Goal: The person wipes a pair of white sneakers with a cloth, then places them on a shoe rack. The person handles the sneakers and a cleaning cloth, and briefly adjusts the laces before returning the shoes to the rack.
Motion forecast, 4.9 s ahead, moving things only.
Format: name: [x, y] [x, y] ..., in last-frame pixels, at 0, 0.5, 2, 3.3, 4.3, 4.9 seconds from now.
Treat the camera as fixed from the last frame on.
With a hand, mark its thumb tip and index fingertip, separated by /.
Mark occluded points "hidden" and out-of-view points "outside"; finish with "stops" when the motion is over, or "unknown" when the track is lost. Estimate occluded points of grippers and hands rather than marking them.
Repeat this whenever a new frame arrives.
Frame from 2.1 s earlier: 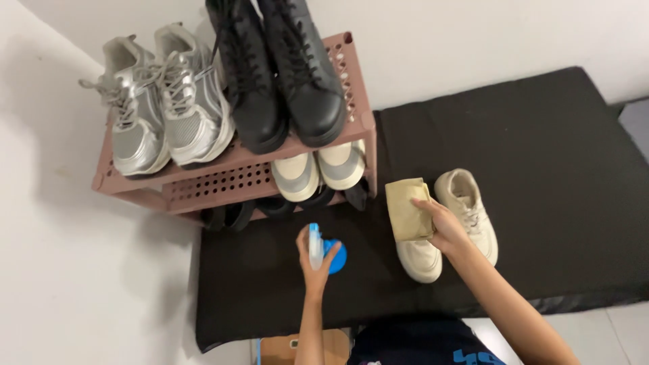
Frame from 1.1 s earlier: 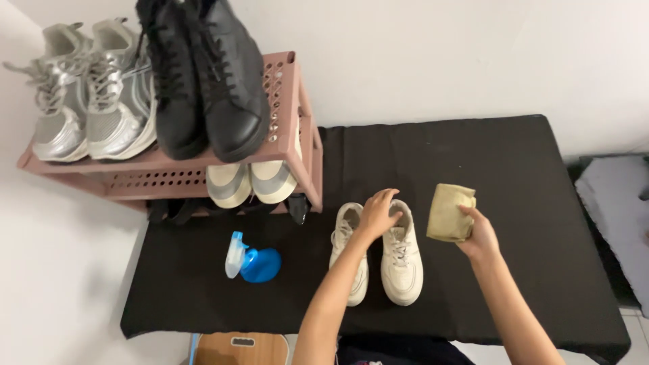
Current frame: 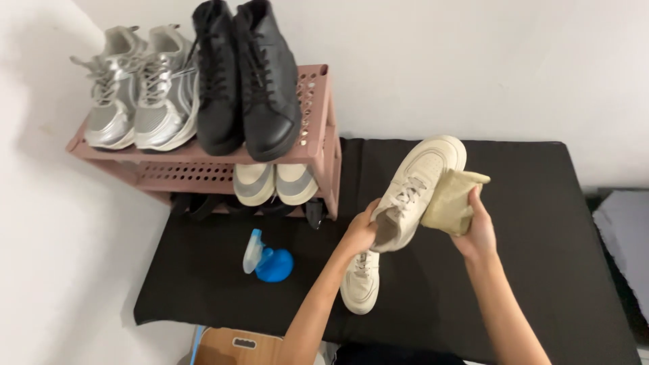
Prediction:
folded yellow cloth: [452, 202] [413, 212] [393, 213] [419, 192] [388, 206] [410, 194]
white lace-up sneaker: [416, 192] [373, 224] [370, 225] [377, 240] [369, 245] [379, 243]
left hand: [374, 222]/[382, 197] [366, 273]/[353, 221] [378, 262]/[338, 223] [375, 267]/[342, 235] [377, 266]/[340, 246] [385, 263]/[348, 248]
right hand: [477, 190]/[457, 181] [430, 192]/[408, 188] [408, 223]/[392, 200] [412, 211]/[401, 188] [389, 224]/[381, 219] [402, 217]/[390, 200]

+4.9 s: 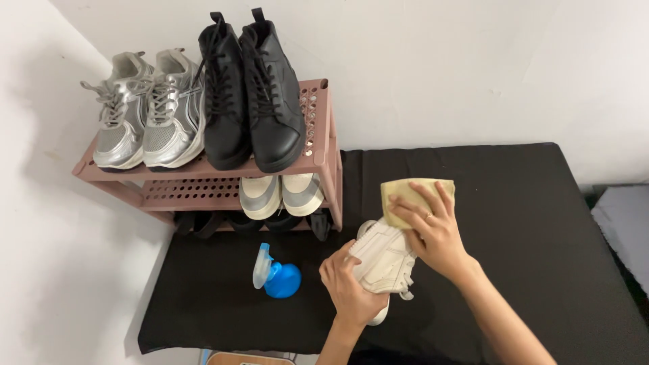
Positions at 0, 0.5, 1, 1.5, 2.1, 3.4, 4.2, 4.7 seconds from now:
folded yellow cloth: [417, 202] [389, 212] [396, 211] [428, 171] [413, 212] [434, 181] [427, 171] [415, 188]
white lace-up sneaker: [388, 250] [385, 238] [387, 236] [390, 226] [386, 233] [390, 229] [401, 221] [392, 228]
left hand: [395, 271]/[359, 256] [388, 261]/[350, 241] [392, 257]/[351, 234] [381, 261]/[349, 234] [386, 263]/[351, 235] [372, 253]/[365, 228] [398, 248]/[366, 224] [396, 247]/[367, 236]
right hand: [409, 225]/[397, 209] [395, 232]/[375, 220] [402, 228]/[383, 216] [436, 187]/[432, 170] [409, 228]/[394, 218] [432, 200]/[441, 180] [426, 186]/[420, 172] [415, 217]/[397, 198]

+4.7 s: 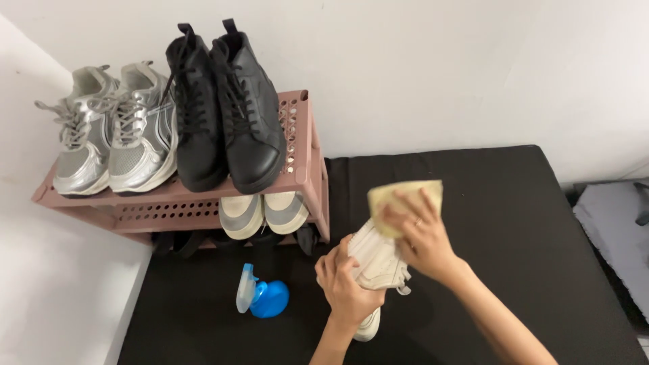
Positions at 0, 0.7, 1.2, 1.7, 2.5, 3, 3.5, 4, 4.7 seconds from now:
folded yellow cloth: [405, 205] [393, 233] [408, 213] [414, 196] [420, 159] [414, 226] [433, 201] [395, 232] [396, 176]
white lace-up sneaker: [382, 249] [383, 226] [376, 237] [383, 234] [378, 233] [380, 234] [385, 232] [370, 238] [373, 246]
left hand: [387, 269]/[357, 259] [377, 263]/[343, 245] [372, 269]/[338, 250] [373, 266]/[342, 241] [367, 268]/[340, 233] [364, 267]/[347, 225] [380, 285]/[377, 233] [351, 263]/[357, 227] [352, 266]/[361, 231]
right hand: [406, 235]/[386, 216] [409, 259]/[381, 249] [420, 230]/[404, 230] [414, 209]/[402, 200] [422, 167]/[412, 160] [409, 238]/[413, 225] [435, 218]/[434, 203] [388, 248]/[387, 232] [401, 192]/[395, 173]

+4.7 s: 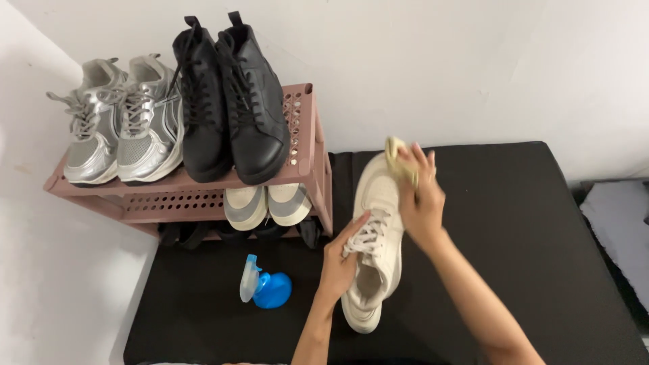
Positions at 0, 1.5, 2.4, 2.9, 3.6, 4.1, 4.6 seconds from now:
folded yellow cloth: [401, 160] [402, 164] [411, 192] [389, 234] [437, 217] [385, 256] [405, 206]
white lace-up sneaker: [377, 229] [387, 238] [383, 242] [372, 215] [373, 215] [373, 214] [380, 230]
left hand: [357, 249]/[366, 214] [360, 245]/[370, 220] [369, 248]/[376, 221] [352, 224]/[351, 204] [348, 226]/[347, 206] [346, 229]/[347, 208] [350, 233]/[353, 212]
right hand: [405, 176]/[400, 158] [408, 168]/[405, 154] [408, 212]/[394, 197] [397, 243]/[386, 228] [447, 219]/[440, 211] [402, 283]/[385, 272] [405, 227]/[393, 208]

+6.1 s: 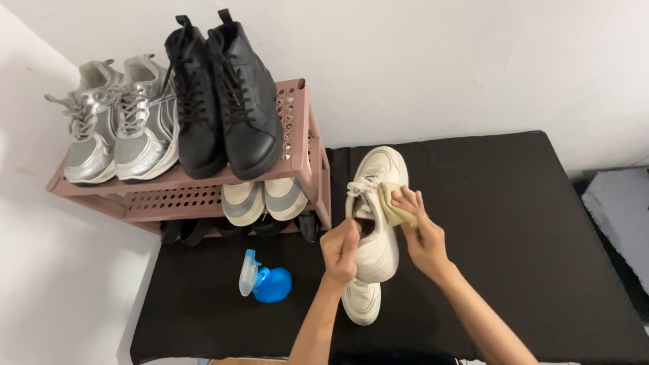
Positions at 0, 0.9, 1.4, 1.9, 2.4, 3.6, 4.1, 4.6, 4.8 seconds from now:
folded yellow cloth: [396, 204] [392, 183] [388, 251] [413, 165] [393, 222] [454, 221] [420, 238] [405, 231] [406, 224]
white lace-up sneaker: [376, 211] [370, 207] [379, 206] [377, 202] [373, 198] [391, 206] [390, 208] [379, 228] [382, 239]
left hand: [353, 227]/[353, 243] [377, 255]/[365, 263] [342, 242]/[344, 256] [383, 261]/[366, 264] [337, 215]/[354, 227] [332, 198]/[380, 193] [371, 212]/[372, 200] [372, 200]/[375, 206] [375, 203]/[372, 214]
right hand: [403, 224]/[394, 206] [408, 197]/[395, 179] [389, 267]/[382, 258] [414, 182]/[414, 163] [402, 236]/[393, 217] [457, 230]/[459, 212] [428, 243]/[419, 231] [404, 246]/[405, 236] [414, 234]/[406, 219]

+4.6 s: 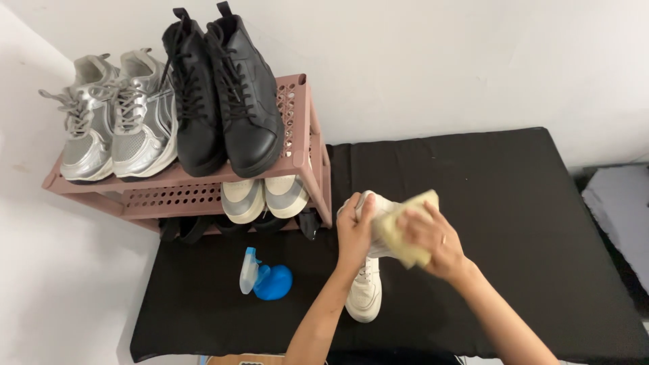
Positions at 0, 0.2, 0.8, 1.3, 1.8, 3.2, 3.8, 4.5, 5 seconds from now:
folded yellow cloth: [406, 228] [407, 221] [426, 209] [424, 208] [417, 214] [394, 173] [373, 197] [378, 190] [374, 194]
white lace-up sneaker: [379, 225] [382, 237] [375, 193] [383, 202] [378, 214] [381, 223] [372, 225] [374, 223] [358, 210]
left hand: [373, 196]/[376, 202] [376, 199]/[373, 211] [430, 264]/[399, 272] [439, 284]/[405, 280] [339, 201]/[371, 197] [389, 233]/[359, 188] [366, 216]/[351, 192] [368, 215]/[353, 185] [359, 214]/[335, 187]
right hand: [405, 244]/[406, 233] [414, 231]/[407, 216] [433, 220]/[426, 207] [418, 227]/[422, 200] [422, 238]/[410, 214] [397, 195]/[387, 178] [387, 210]/[365, 203] [380, 200]/[373, 182] [380, 211]/[383, 187]

